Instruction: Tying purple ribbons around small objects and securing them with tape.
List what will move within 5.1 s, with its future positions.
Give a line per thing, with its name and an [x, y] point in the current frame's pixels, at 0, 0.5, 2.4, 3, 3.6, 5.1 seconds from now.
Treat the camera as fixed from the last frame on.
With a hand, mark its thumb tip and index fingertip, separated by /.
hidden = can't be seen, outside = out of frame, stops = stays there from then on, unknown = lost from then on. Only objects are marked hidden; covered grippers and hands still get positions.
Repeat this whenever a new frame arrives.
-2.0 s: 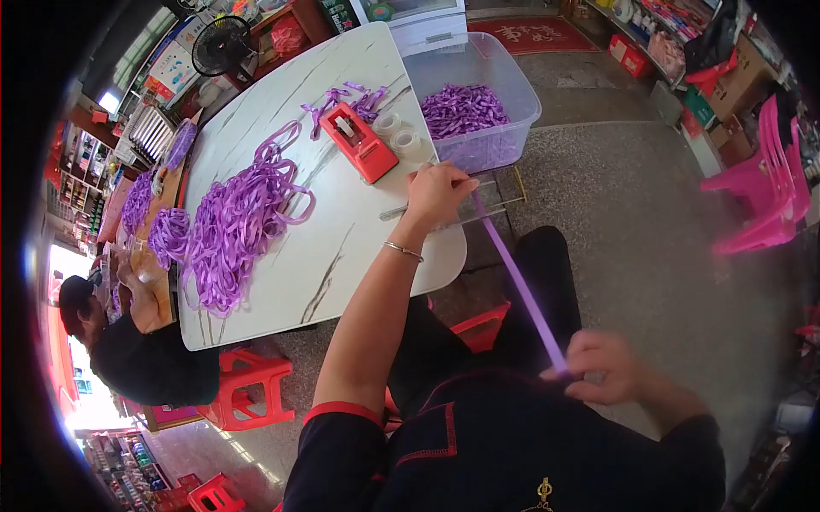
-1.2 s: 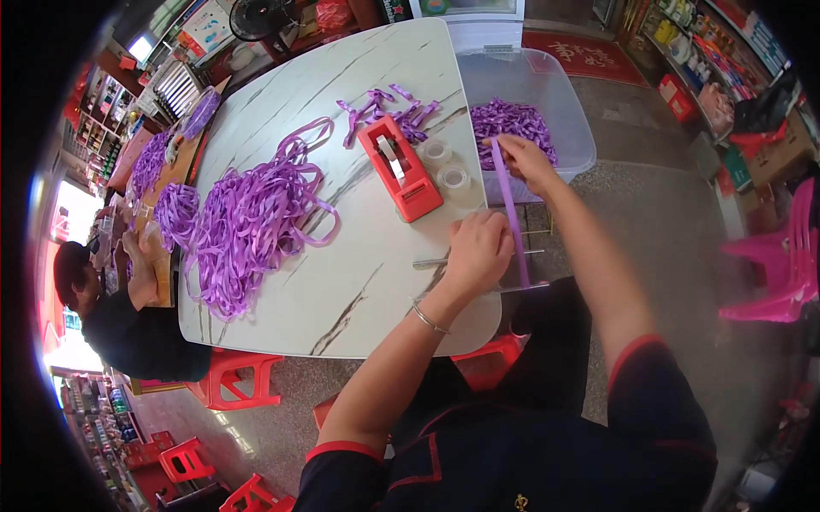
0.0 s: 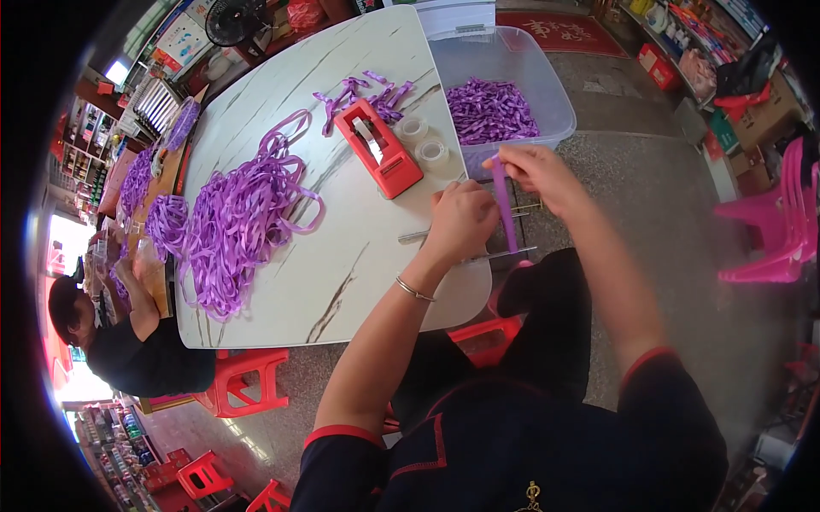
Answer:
purple ribbon loop: [505, 207] [508, 242] [512, 262] [511, 250] [512, 251] [508, 238]
left hand: [493, 210]/[490, 212] [504, 216]/[495, 213] [496, 289]/[517, 256] [494, 286]/[509, 264] [494, 291]/[513, 256] [489, 291]/[519, 260]
right hand: [505, 149]/[491, 166] [514, 261]/[508, 263] [393, 191]/[399, 194] [501, 235]/[511, 233] [507, 238]/[516, 230] [500, 237]/[484, 236]

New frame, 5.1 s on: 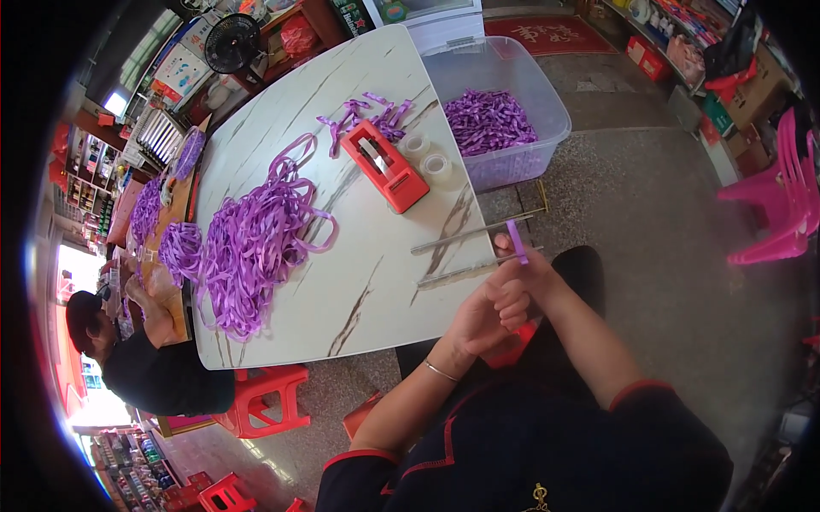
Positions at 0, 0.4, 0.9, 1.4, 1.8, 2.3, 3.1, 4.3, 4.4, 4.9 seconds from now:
purple ribbon loop: hidden hidden hidden hidden hidden hidden hidden [273, 257] [281, 267] [492, 326]
left hand: [502, 291]/[528, 260] [502, 291]/[526, 258] [501, 292]/[525, 259] [502, 291]/[527, 259] [502, 291]/[525, 259] [510, 289]/[527, 257] [322, 254]/[320, 251] [159, 233]/[163, 229] [165, 238]/[170, 234] [380, 360]/[397, 342]
right hand: [510, 241]/[494, 241] [522, 228]/[517, 239] [515, 237]/[505, 247] [516, 230]/[502, 244] [512, 240]/[533, 239] [521, 248]/[519, 254] [567, 196]/[566, 203] [401, 312]/[375, 310] [424, 320]/[402, 320] [607, 255]/[577, 264]

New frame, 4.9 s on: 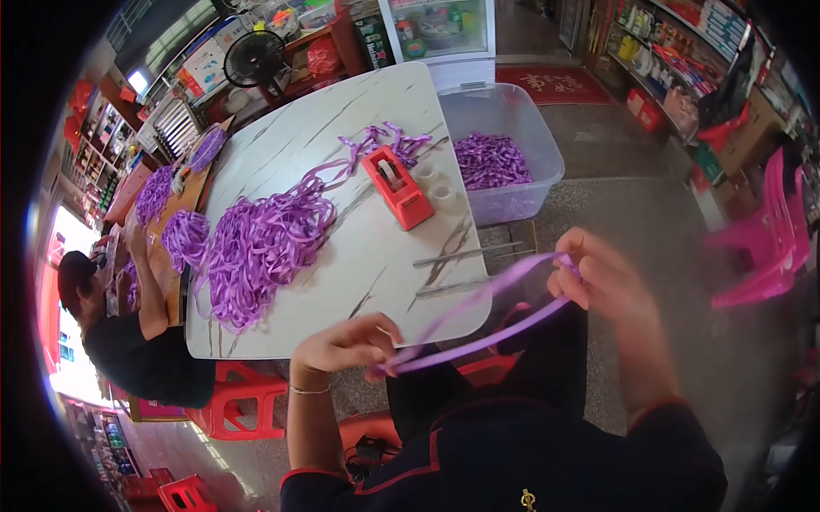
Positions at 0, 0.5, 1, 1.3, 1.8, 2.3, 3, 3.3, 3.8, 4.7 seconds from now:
purple ribbon loop: [484, 320] [560, 315] [552, 302] [532, 268] [504, 277] [530, 290] [536, 297] [544, 297] [526, 291] [508, 306]
left hand: [378, 350]/[395, 337] [524, 277]/[539, 266] [543, 285]/[555, 295] [530, 280]/[536, 277] [439, 244]/[462, 258] [457, 302]/[464, 327] [457, 322]/[466, 335] [467, 322]/[473, 337] [426, 301]/[436, 318] [410, 266]/[420, 274]
right hand: [582, 258]/[558, 268] [556, 288]/[522, 269] [563, 256]/[551, 241] [549, 294]/[551, 275] [542, 361]/[541, 357] [600, 316]/[597, 310] [593, 298]/[606, 261] [594, 293]/[606, 260] [592, 308]/[598, 289] [578, 365]/[593, 360]

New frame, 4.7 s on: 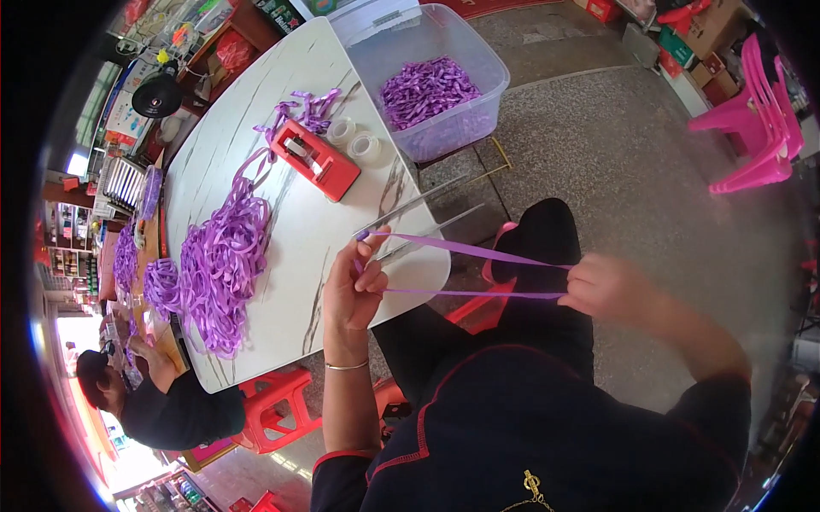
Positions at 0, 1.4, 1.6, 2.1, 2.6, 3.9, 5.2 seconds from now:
purple ribbon loop: [468, 256] [439, 281] [439, 282] [477, 290] [460, 284] [512, 212] [483, 256]
left hand: [348, 242]/[360, 248] [414, 267]/[420, 299] [423, 276]/[425, 307] [448, 292]/[449, 305] [445, 287]/[447, 309] [436, 192]/[435, 177] [452, 178]/[442, 174]
right hand: [569, 304]/[586, 297] [466, 269]/[453, 265] [468, 275]/[458, 270] [479, 274]/[472, 288] [474, 277]/[470, 287] [520, 189]/[513, 199] [520, 316]/[512, 316]

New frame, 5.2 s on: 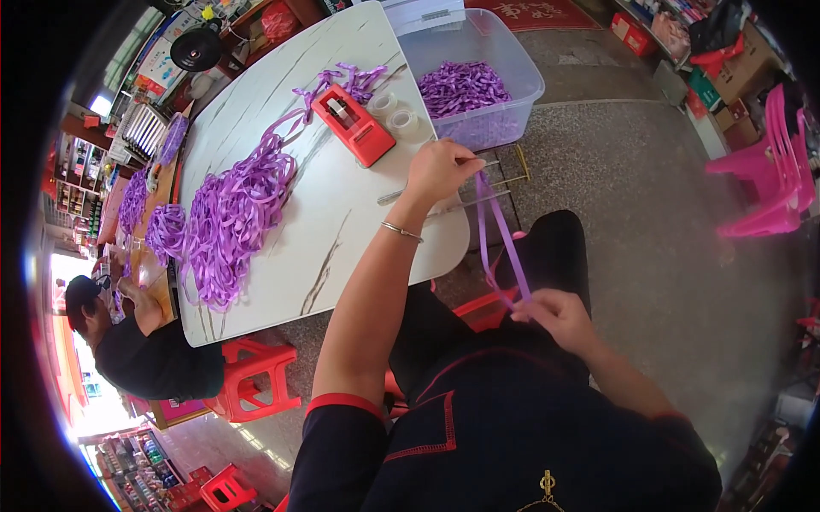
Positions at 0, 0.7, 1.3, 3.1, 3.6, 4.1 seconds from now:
purple ribbon loop: [500, 243] [512, 270] [505, 266] [498, 235] [480, 159] [486, 196]
left hand: [480, 166]/[470, 162] [477, 163]/[468, 160] [477, 163]/[466, 158] [481, 171]/[473, 168] [465, 153]/[458, 155] [477, 170]/[472, 168]
right hand: [528, 307]/[519, 307] [542, 379]/[534, 373] [530, 375]/[520, 371] [523, 299]/[517, 299] [482, 115]/[466, 122] [490, 209]/[485, 209]

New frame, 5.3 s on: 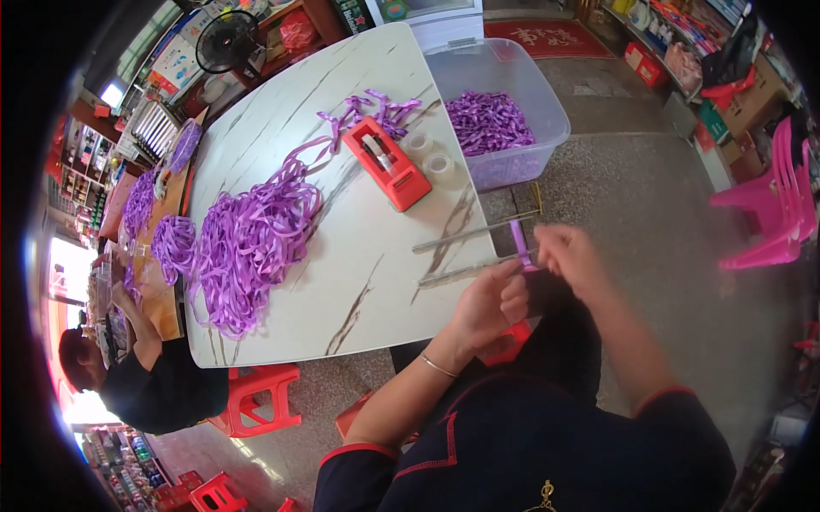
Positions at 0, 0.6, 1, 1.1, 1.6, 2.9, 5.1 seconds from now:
purple ribbon loop: [519, 241] [519, 249] [522, 268] [524, 267] [522, 250] stops
left hand: [510, 263]/[518, 272] [510, 278]/[523, 264] [513, 281]/[535, 257] [513, 282]/[534, 257] [510, 282]/[528, 259] stops
right hand: [533, 229]/[534, 251] [382, 157]/[388, 163] [423, 194]/[428, 189] [435, 184]/[440, 179] [513, 241]/[527, 236] [505, 241]/[489, 237] [519, 231]/[511, 245]

